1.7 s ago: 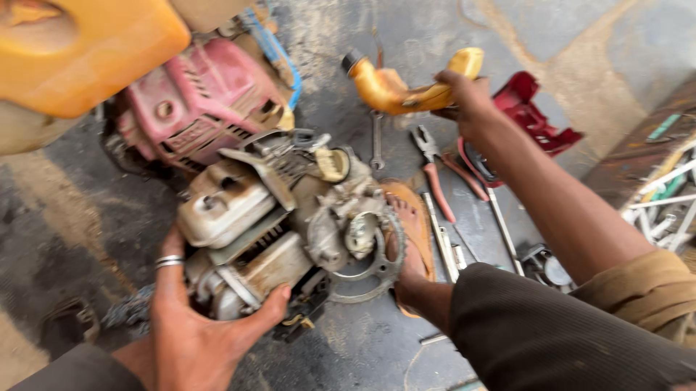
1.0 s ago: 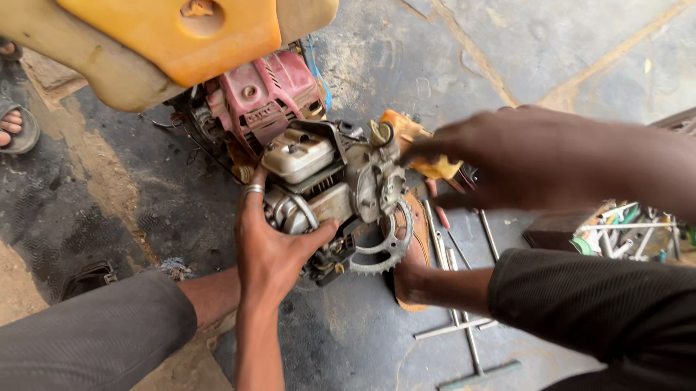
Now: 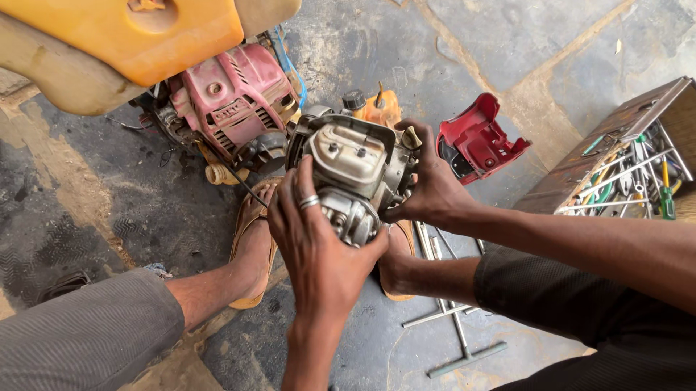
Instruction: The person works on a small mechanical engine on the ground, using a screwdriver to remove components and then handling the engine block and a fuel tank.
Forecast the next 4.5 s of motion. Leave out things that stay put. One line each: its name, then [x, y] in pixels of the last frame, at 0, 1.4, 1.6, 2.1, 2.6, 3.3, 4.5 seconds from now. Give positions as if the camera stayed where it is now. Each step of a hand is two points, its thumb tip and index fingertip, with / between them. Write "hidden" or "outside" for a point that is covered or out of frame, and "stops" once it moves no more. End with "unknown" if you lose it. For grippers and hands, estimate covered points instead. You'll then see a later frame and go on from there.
small grey and black engine block: [350, 179] [357, 197] [361, 196] [360, 175] [374, 155] [374, 146] [326, 216]
long metal T-handle screwdriver: [480, 245] [480, 245] [480, 245] [480, 245] [480, 245] [495, 234] hidden
left hand: [379, 229]/[298, 158] [390, 127]/[343, 119] [392, 119]/[347, 112] [358, 93]/[371, 107] [361, 119]/[363, 106] [357, 115]/[360, 105] [329, 134]/[338, 113]
right hand: [380, 214]/[398, 124] [412, 177]/[399, 203] [414, 173]/[400, 202] [514, 74]/[488, 71] [456, 313]/[457, 290] [491, 276]/[500, 262] unknown

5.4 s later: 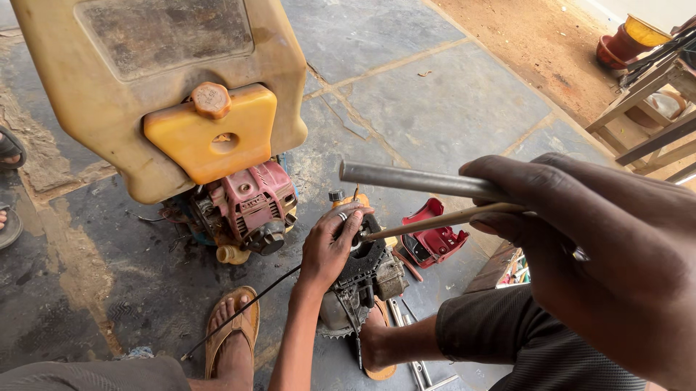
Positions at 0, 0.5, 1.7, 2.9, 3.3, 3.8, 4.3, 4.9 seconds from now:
small grey and black engine block: [361, 277] [359, 276] [357, 277] [341, 286] [344, 279] [341, 282] [347, 293] [354, 281]
long metal T-handle screwdriver: [457, 217] [450, 220] [402, 232] [456, 256] [566, 143] [509, 138] [532, 262] [497, 237]
left hand: [358, 213]/[368, 211] [358, 213]/[368, 211] [356, 212]/[361, 215] [367, 212]/[368, 228] [366, 211]/[368, 225] [375, 214]/[367, 228] [375, 225]/[373, 225] [375, 206]/[369, 223]
right hand: [499, 208]/[475, 156] [489, 215]/[474, 161] [410, 277]/[420, 209] [412, 328]/[435, 291] [430, 288]/[464, 286] [416, 225]/[437, 257] [564, 248]/[436, 258] [454, 210]/[445, 194]

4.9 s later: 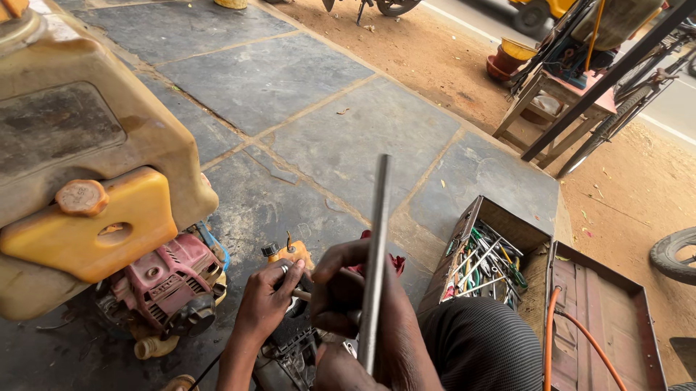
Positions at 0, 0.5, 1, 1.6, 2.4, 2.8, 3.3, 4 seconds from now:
small grey and black engine block: [291, 348] [290, 352] [297, 339] [301, 329] [302, 333] stops
long metal T-handle screwdriver: [370, 310] [251, 279] [314, 250] [343, 316] [377, 295] [369, 293] [369, 318] [365, 304]
left hand: [300, 262]/[300, 278] [294, 278]/[291, 281] [295, 260]/[297, 276] [296, 255]/[298, 276] [299, 257]/[299, 275] [297, 256]/[303, 271] stops
right hand: [323, 291]/[328, 263] [331, 359]/[281, 276] [309, 235]/[344, 243] [406, 343]/[379, 344] [475, 305]/[400, 340] [471, 282]/[403, 298] [362, 322]/[390, 275] [381, 341]/[349, 305]

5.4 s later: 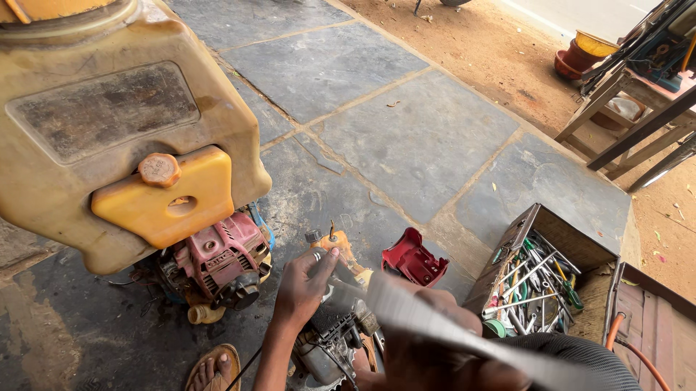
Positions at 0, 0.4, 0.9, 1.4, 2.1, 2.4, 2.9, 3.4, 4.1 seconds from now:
small grey and black engine block: [332, 331] [333, 328] [332, 331] [337, 323] stops
long metal T-handle screwdriver: [419, 320] [417, 315] [404, 316] [416, 317] [396, 327] [384, 334] [400, 316] [423, 361] [453, 299]
left hand: [334, 251]/[338, 264] [335, 250]/[339, 262] [335, 251]/[338, 264] [337, 249]/[342, 262] [335, 245]/[347, 260] [337, 245]/[342, 262] [338, 245]/[348, 258] [343, 241]/[339, 263] [355, 240]/[349, 267]
right hand: [532, 332]/[404, 318] [555, 321]/[417, 336] [583, 324]/[443, 333] [558, 363]/[465, 375] [535, 333]/[446, 375] [444, 322]/[448, 286] [453, 276]/[462, 262] [455, 341]/[467, 297] [476, 255]/[522, 254]

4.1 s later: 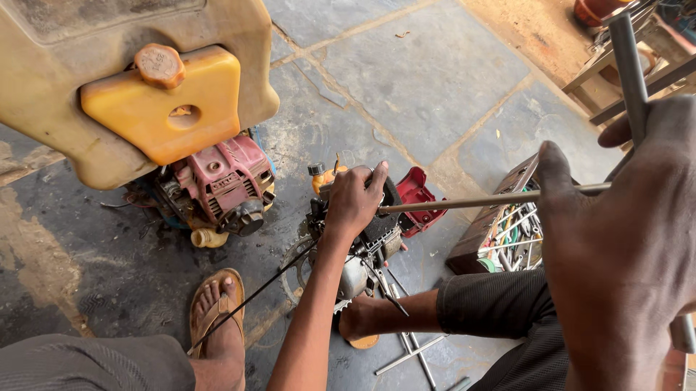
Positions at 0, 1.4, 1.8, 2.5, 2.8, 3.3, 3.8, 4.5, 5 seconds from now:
small grey and black engine block: [361, 241] [374, 239] [375, 237] [373, 238] [372, 237] [374, 236] [377, 238] [373, 233] [372, 234]
long metal T-handle screwdriver: [517, 198] [545, 177] [552, 209] [529, 182] [533, 204] [526, 188] [550, 192] [501, 196] [498, 202]
left hand: [386, 162]/[374, 192] [388, 164]/[376, 190] [386, 163]/[378, 185] [382, 163]/[380, 179] [381, 164]/[378, 181] [381, 164]/[377, 182] stops
right hand: [548, 152]/[611, 142] [595, 157]/[571, 132] [622, 183]/[601, 151] [671, 188]/[570, 143] [685, 222]/[567, 175] [638, 169]/[582, 160] [625, 201]/[520, 177] [648, 211]/[515, 200] [622, 203]/[543, 209]

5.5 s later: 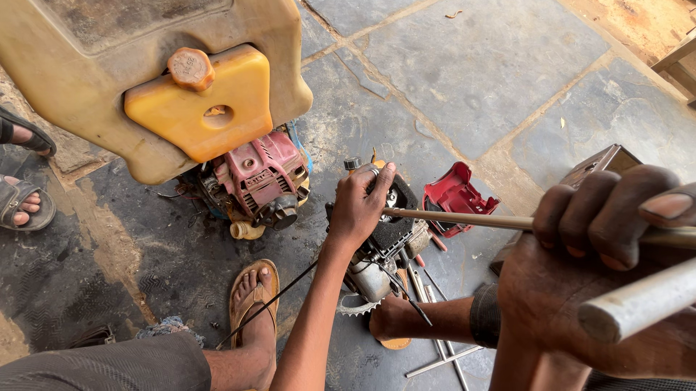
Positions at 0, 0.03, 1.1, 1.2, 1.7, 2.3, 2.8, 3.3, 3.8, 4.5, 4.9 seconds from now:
long metal T-handle screwdriver: [522, 223] [522, 223] [521, 190] [523, 177] [511, 147] [508, 137] [474, 167] [496, 169] [507, 183] [500, 199] [513, 188]
left hand: [391, 164]/[383, 191] [391, 164]/[383, 190] [392, 164]/[383, 191] [391, 164]/[383, 189] [390, 164]/[383, 188] [390, 162]/[384, 186] [389, 163]/[386, 184] [391, 162]/[382, 185] [391, 161]/[382, 186] [388, 161]/[385, 184] [375, 163]/[379, 183]
right hand: [676, 238]/[635, 229] [682, 230]/[637, 238] [687, 184]/[628, 185] [689, 154]/[625, 161] [674, 93]/[603, 111] [673, 100]/[592, 121] [668, 105]/[578, 125] [673, 122]/[572, 140] outside/[589, 187] [673, 204]/[552, 206] outside/[554, 204]

